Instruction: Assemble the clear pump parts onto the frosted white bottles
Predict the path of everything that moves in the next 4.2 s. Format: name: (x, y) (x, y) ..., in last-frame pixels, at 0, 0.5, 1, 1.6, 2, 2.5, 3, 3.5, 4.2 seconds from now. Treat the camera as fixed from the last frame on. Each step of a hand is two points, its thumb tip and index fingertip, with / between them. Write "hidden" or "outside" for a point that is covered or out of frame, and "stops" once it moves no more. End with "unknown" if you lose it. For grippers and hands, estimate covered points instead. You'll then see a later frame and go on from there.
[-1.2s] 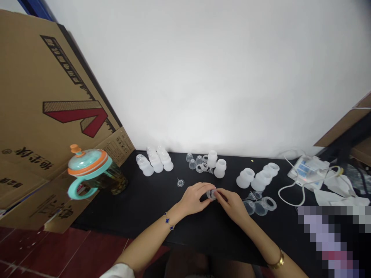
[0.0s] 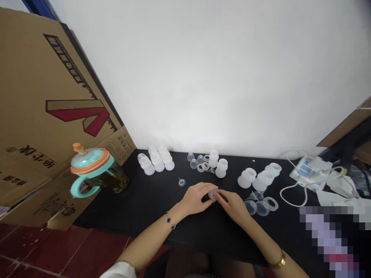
left hand: (214, 199)/(219, 188) (214, 199)/(219, 188) (214, 199)/(220, 190) (215, 199)/(216, 184) (210, 193)/(213, 187) (210, 192)/(211, 189) (212, 193)/(214, 187) (210, 192)/(212, 187) (210, 192)/(209, 184)

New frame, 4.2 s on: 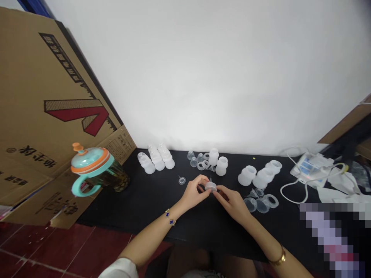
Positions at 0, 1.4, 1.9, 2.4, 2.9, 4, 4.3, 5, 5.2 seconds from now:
left hand: (210, 190)/(209, 182) (211, 192)/(213, 188) (211, 192)/(214, 187) (211, 192)/(214, 189) stops

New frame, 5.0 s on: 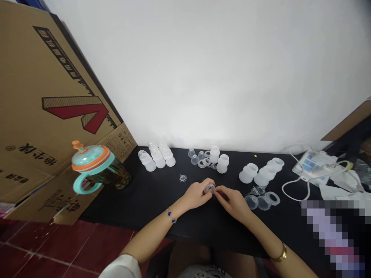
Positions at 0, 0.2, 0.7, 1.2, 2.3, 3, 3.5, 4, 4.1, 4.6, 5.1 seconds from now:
left hand: (212, 191)/(215, 187) (211, 191)/(215, 188) (212, 195)/(218, 183) (213, 190)/(214, 175) (213, 188)/(214, 190) (214, 188)/(212, 191) (215, 188)/(215, 188) (212, 189)/(211, 193) (212, 190)/(210, 194) stops
right hand: (216, 193)/(214, 195) (215, 193)/(214, 196) (216, 193)/(214, 187) (218, 188)/(218, 186) (214, 190)/(214, 188) (214, 191)/(214, 189) (216, 188)/(216, 187) (217, 189)/(217, 188) (217, 189)/(217, 189) (217, 190)/(217, 191) (218, 191)/(220, 194)

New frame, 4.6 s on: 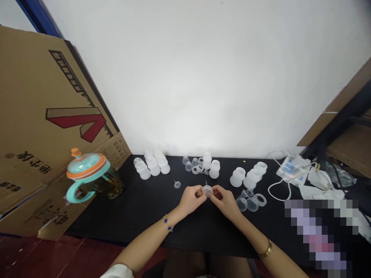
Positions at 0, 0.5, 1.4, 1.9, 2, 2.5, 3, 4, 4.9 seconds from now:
left hand: (205, 194)/(201, 198) (205, 196)/(202, 201) (205, 197)/(200, 200) (205, 196)/(201, 201) (206, 195)/(202, 200) (207, 190)/(206, 196) (206, 188)/(205, 186) (206, 190)/(206, 188) (209, 192)/(208, 189)
right hand: (210, 194)/(210, 194) (210, 195)/(212, 198) (209, 195)/(211, 199) (209, 195)/(211, 199) (209, 194)/(211, 198) (208, 192)/(209, 193) (210, 190)/(208, 187) (209, 191)/(208, 187) (207, 194)/(206, 190)

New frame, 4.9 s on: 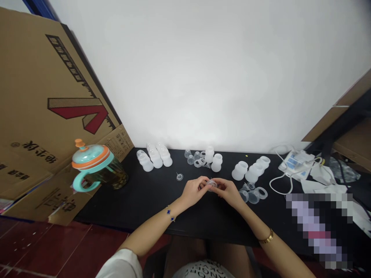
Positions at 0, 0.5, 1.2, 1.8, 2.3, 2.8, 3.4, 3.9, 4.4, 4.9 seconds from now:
left hand: (211, 185)/(210, 182) (212, 187)/(213, 183) (209, 185)/(208, 180) (209, 187)/(207, 182) (208, 188)/(206, 183) (208, 187)/(206, 183) (208, 187)/(207, 184) (208, 187)/(206, 184) (208, 187)/(204, 186) (208, 187)/(204, 186)
right hand: (209, 187)/(209, 183) (209, 189)/(208, 186) (211, 184)/(211, 182) (211, 186)/(210, 186) (211, 186)/(210, 188) (211, 186)/(211, 188) (211, 187)/(212, 189) stops

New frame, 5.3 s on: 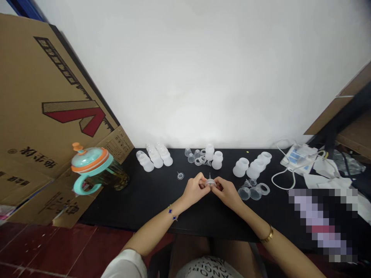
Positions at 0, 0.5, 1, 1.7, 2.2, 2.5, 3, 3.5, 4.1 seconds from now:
left hand: (209, 185)/(205, 185) (209, 187)/(204, 185) (209, 185)/(207, 179) (208, 185)/(204, 192) (211, 182)/(209, 181) (212, 182)/(209, 178) (210, 180)/(208, 178) stops
right hand: (212, 185)/(215, 189) (212, 185)/(217, 190) (212, 184)/(211, 186) (211, 185)/(210, 186) (212, 183)/(210, 186) (213, 181)/(213, 188) (212, 182)/(211, 177) (213, 184)/(212, 178) (213, 185)/(212, 181)

